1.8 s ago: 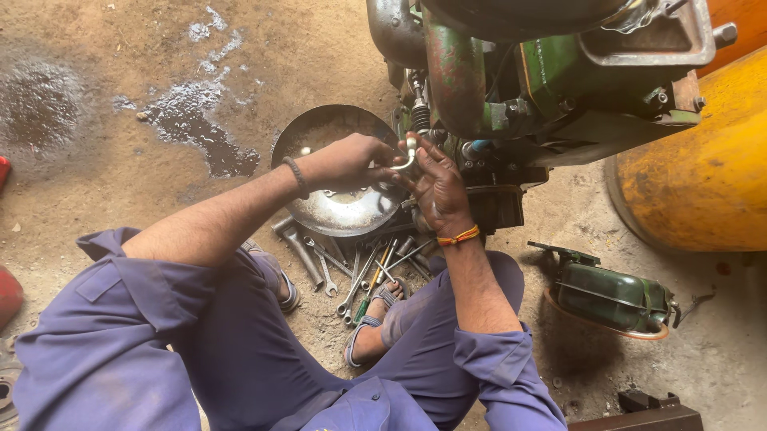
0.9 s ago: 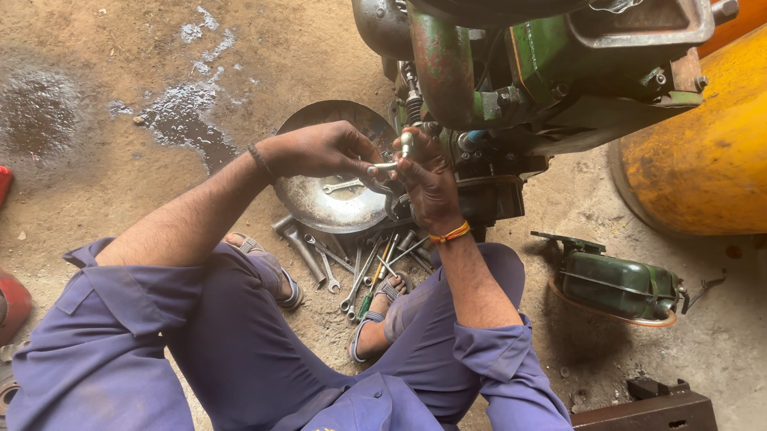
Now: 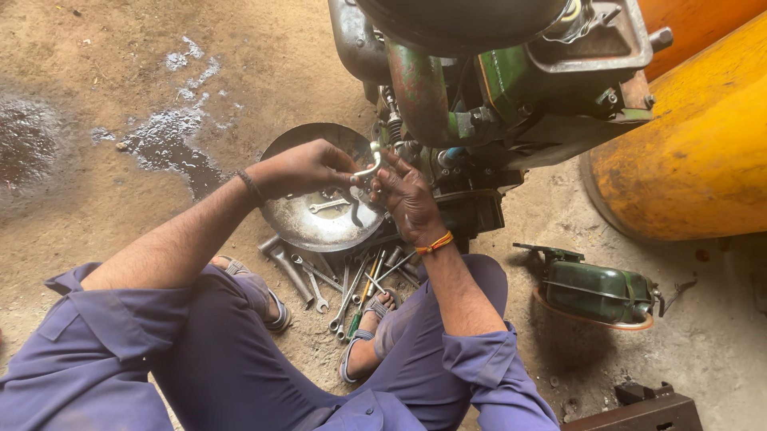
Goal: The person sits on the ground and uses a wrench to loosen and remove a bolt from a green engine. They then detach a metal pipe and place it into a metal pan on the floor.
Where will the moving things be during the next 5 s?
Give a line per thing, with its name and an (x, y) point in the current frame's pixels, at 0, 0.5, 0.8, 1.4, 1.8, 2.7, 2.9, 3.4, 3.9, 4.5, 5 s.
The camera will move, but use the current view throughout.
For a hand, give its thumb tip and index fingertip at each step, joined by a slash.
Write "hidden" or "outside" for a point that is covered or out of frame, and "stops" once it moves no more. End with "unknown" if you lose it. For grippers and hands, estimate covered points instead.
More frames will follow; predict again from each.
bent metal fuel pipe: (367, 172) (369, 174) (372, 177) (377, 180) (374, 174) (381, 177) (378, 180) (367, 184) (370, 191) (367, 185) (364, 184)
left hand: (354, 183)/(358, 178) (358, 183)/(364, 178) (361, 186)/(363, 184) (364, 190)/(365, 189) (366, 182)/(367, 185) (372, 193)/(373, 200) (372, 192)/(373, 202) (361, 190)/(356, 188) (363, 200)/(354, 200) (361, 192)/(356, 191) (361, 191)/(357, 190)
right hand: (382, 172)/(378, 150) (380, 177)/(377, 151) (380, 178)/(382, 147) (399, 161)/(386, 153) (392, 171)/(383, 152) (399, 164)/(382, 167) (398, 164)/(381, 167) (378, 177)/(372, 163) (385, 169)/(382, 171) (378, 177)/(379, 175) (374, 181)/(374, 166)

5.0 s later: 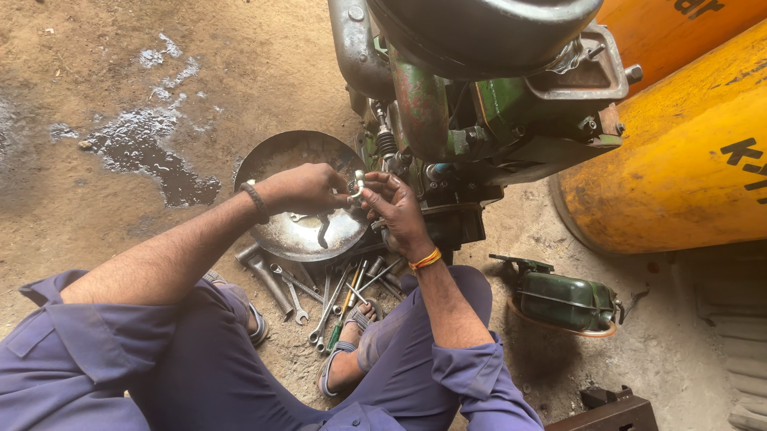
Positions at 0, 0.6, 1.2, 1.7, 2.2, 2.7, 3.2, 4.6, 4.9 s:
left hand: (352, 202)/(346, 201) (351, 210)/(348, 205) (350, 200)/(348, 202) (352, 202)/(349, 201) (345, 211)/(338, 211) (348, 221)/(340, 217) (347, 219)/(331, 222) stops
right hand: (365, 192)/(365, 178) (365, 198)/(363, 183) (360, 202)/(361, 171) (359, 201)/(364, 177) (348, 210)/(359, 185) (351, 216)/(361, 197) (349, 213)/(357, 186) stops

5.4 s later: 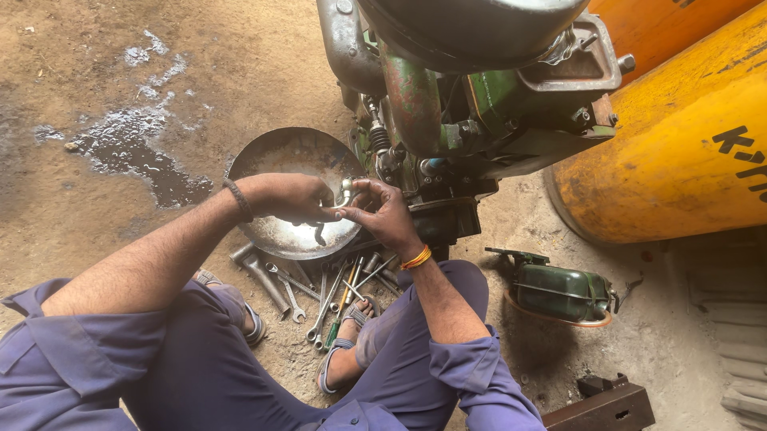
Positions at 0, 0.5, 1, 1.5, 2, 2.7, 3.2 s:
right hand: (342, 213)/(347, 187) (343, 211)/(348, 187) (341, 213)/(345, 191) (341, 213)/(346, 191) (344, 208)/(349, 186) (349, 197)/(348, 184) (347, 202)/(344, 184)

